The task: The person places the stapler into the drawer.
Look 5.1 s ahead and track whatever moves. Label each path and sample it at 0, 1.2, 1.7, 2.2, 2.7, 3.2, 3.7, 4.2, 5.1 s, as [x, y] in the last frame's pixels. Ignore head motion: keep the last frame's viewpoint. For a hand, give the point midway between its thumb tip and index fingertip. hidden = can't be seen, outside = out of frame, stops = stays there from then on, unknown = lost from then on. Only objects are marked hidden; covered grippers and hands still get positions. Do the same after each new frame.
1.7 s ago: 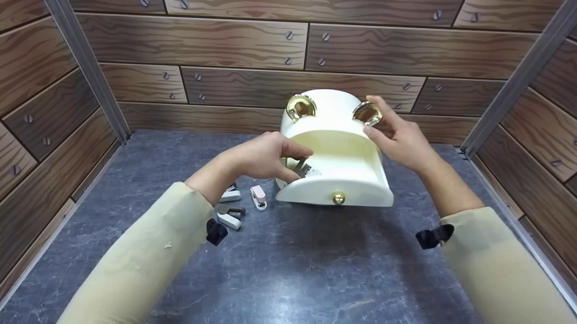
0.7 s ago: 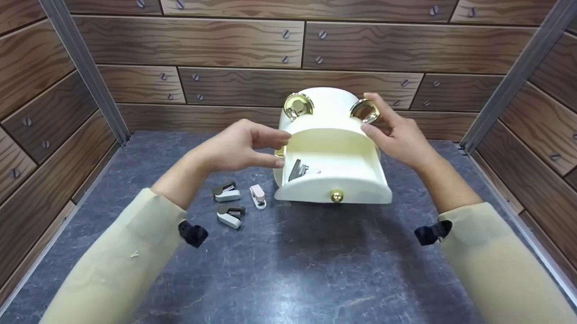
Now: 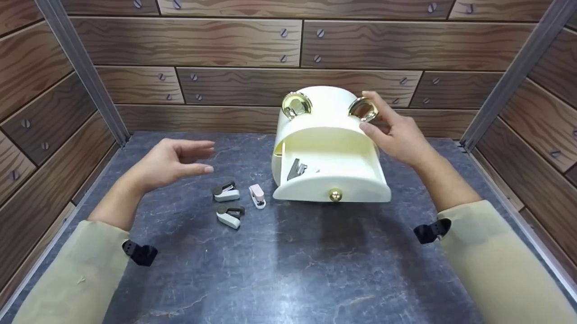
gray and white mini stapler: [230, 217] [230, 217] [230, 216] [232, 218] [232, 205] [240, 172] [299, 143] [344, 155] [360, 165]
left hand: [225, 162] [233, 211] [241, 215] [241, 217] [239, 205] [247, 173] [304, 144] [351, 153] [364, 165]

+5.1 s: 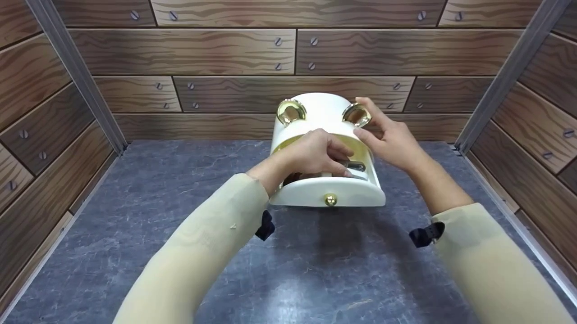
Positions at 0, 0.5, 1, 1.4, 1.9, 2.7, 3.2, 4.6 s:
gray and white mini stapler: [224, 198] [224, 198] [224, 198] [224, 198] [224, 198] [224, 198] [225, 198] [227, 181]
left hand: [359, 169] [365, 168] [343, 141] [278, 134] [232, 172] [231, 194] [239, 197] [239, 182]

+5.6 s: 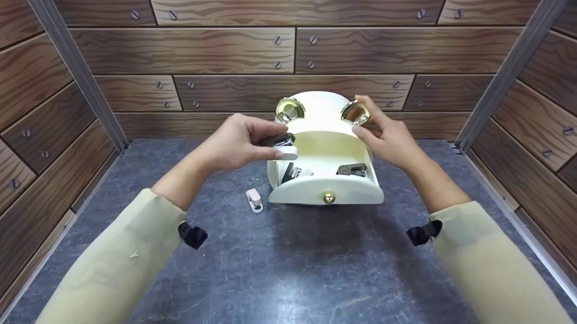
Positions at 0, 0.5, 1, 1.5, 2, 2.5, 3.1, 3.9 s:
gray and white mini stapler: [283, 147] [310, 151] [322, 157] [324, 162] stops
left hand: [293, 149] [323, 153] [336, 159] [337, 163] [335, 157] [285, 137] [242, 169] [261, 196]

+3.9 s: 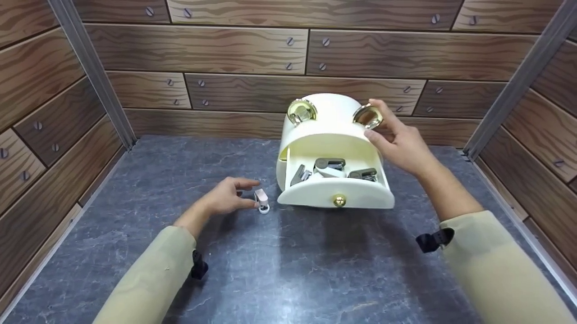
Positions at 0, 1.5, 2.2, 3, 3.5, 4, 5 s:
pink mini stapler: [261, 200] [252, 209] [248, 208] [263, 156] [299, 147] [306, 146] [309, 154]
left hand: [268, 197] [264, 211] [262, 207] [272, 157] [306, 146] [313, 144] [316, 159]

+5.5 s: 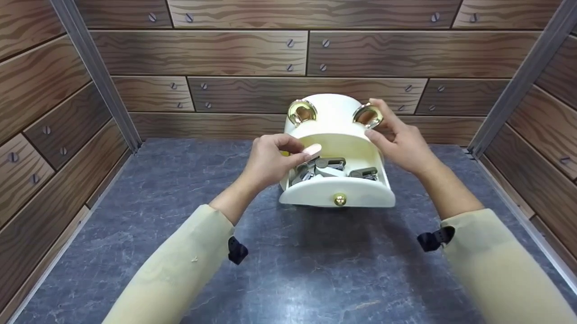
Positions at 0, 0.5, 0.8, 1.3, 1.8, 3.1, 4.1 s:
cream drawer with gold knob: [337, 184] [337, 184] [337, 184] [337, 184] [337, 184] [338, 179] [333, 153]
left hand: [315, 159] [304, 155] [306, 163] [331, 197] [348, 217] [353, 198] [346, 170]

